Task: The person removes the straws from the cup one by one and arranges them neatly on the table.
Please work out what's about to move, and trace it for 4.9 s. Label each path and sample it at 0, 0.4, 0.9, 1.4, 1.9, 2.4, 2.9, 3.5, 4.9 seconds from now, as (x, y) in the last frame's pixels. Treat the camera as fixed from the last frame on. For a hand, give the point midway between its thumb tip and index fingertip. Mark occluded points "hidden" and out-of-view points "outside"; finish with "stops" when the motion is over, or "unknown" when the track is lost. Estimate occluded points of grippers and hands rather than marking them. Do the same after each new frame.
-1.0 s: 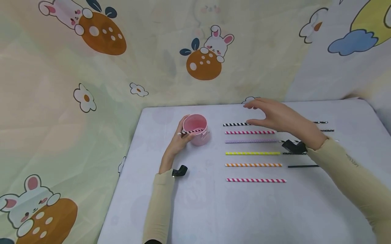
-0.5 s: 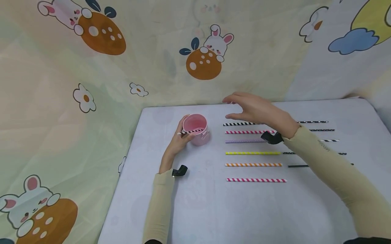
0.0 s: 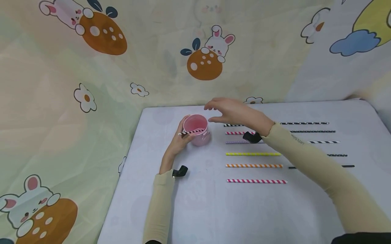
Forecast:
black and white striped straw: (193, 132) (193, 132) (189, 133) (189, 132) (183, 127) (194, 113) (237, 119) (274, 138) (316, 181)
right hand: (209, 117) (195, 128) (193, 132) (192, 133) (188, 129) (198, 120) (242, 126) (276, 141) (327, 183)

